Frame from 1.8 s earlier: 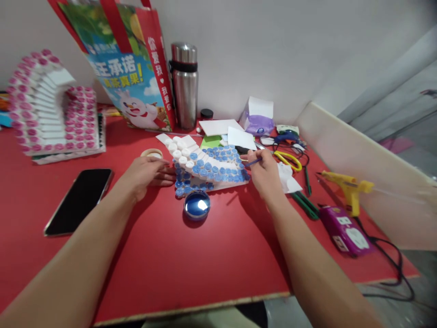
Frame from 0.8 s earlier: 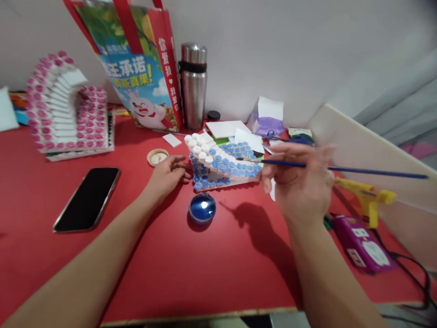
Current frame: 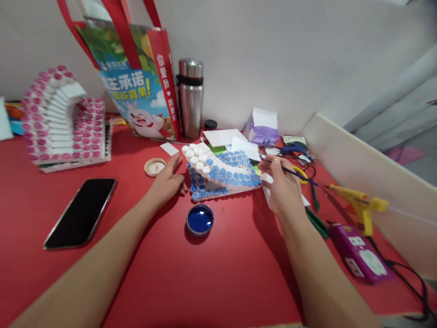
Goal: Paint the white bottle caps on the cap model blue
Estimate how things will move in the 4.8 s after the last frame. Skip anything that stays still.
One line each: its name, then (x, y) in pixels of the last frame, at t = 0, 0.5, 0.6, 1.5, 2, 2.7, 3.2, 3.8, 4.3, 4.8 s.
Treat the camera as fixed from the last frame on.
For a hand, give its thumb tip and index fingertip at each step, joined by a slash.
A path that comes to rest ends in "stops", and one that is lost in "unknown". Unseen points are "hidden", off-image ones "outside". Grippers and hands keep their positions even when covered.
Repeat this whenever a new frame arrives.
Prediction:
long blue paintbrush: (288, 170) (279, 170) (281, 172) (301, 168) (287, 169) (282, 170) (279, 174) (274, 173) (271, 169) (264, 167)
left hand: (186, 181)/(185, 152) (186, 183)/(183, 154) (185, 184)/(182, 155) (185, 187)/(191, 155) (183, 187)/(190, 164) (184, 188)/(191, 174) (192, 187)/(191, 190) (189, 188)/(192, 184) (184, 190)/(191, 179) (185, 190)/(191, 179)
right hand: (272, 150)/(267, 158) (267, 151)/(262, 159) (269, 151)/(263, 156) (285, 148)/(275, 153) (273, 151)/(269, 154) (266, 154)/(263, 156) (268, 154)/(262, 155) (266, 153)/(263, 152) (263, 149)/(261, 148) (252, 148)/(250, 148)

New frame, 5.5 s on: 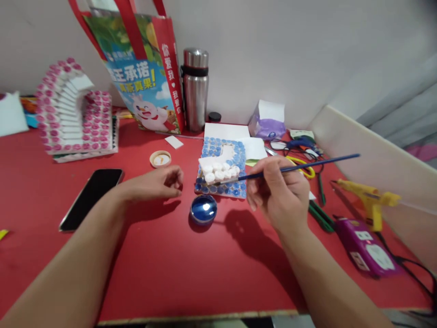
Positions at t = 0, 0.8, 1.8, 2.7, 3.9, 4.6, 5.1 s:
long blue paintbrush: (287, 169) (262, 178) (272, 172) (273, 175) (265, 171) (310, 157) (300, 162)
small round dish of blue paint: (203, 209) (214, 208) stops
right hand: (268, 158)/(256, 177) (228, 183)/(235, 197) (238, 175)/(243, 196) (231, 174)/(238, 190) (238, 168)/(245, 183) (272, 148)/(272, 163) (259, 157)/(259, 168)

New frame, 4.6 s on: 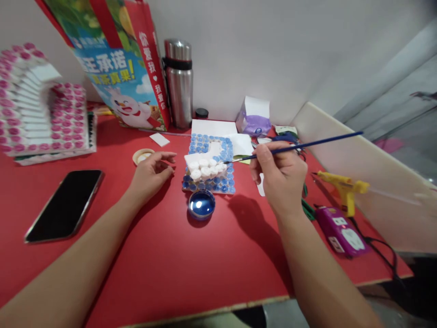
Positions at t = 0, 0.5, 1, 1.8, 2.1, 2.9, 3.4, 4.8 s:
long blue paintbrush: (290, 149) (281, 154) (287, 150) (286, 148) (286, 148) (289, 148) (288, 149) (299, 145)
right hand: (255, 141)/(256, 156) (243, 150)/(244, 162) (248, 148)/(250, 162) (251, 145)/(252, 160) (250, 144)/(252, 161) (251, 144)/(253, 161) (251, 144)/(251, 158) (257, 136)/(255, 153)

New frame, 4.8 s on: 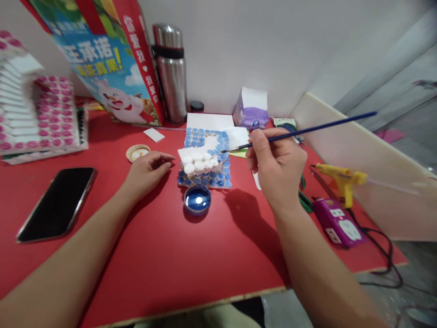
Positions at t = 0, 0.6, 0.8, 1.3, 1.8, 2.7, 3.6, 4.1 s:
long blue paintbrush: (295, 134) (275, 75) (255, 85) (241, 98) stops
right hand: (251, 125)/(250, 144) (223, 99)/(240, 122) (215, 111)/(233, 129) (210, 120)/(229, 136) (210, 119)/(229, 134) (215, 117)/(234, 130) (215, 117)/(229, 132) (214, 118)/(230, 134)

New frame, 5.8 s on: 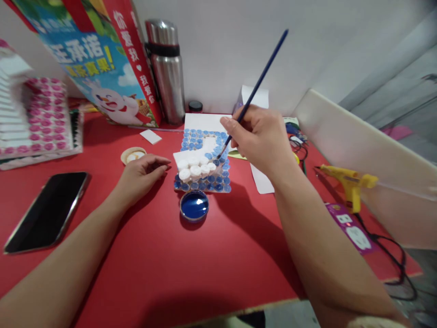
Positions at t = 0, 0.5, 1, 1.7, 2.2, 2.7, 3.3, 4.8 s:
long blue paintbrush: (251, 97) (277, 115) (230, 169) (246, 161) (252, 164) (250, 163) (295, 89) (281, 109)
right hand: (215, 119)/(231, 136) (213, 129)/(234, 154) (196, 184)/(202, 192) (205, 175)/(209, 186) (208, 179)/(213, 186) (210, 177)/(216, 188) (244, 95)/(251, 130) (233, 120)/(238, 143)

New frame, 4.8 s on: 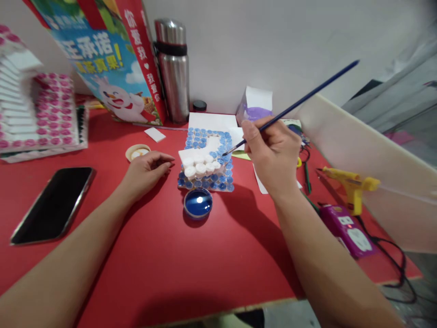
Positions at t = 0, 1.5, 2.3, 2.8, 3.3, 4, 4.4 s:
long blue paintbrush: (289, 109) (285, 110) (280, 112) (279, 114) (281, 112) (285, 113) (276, 116)

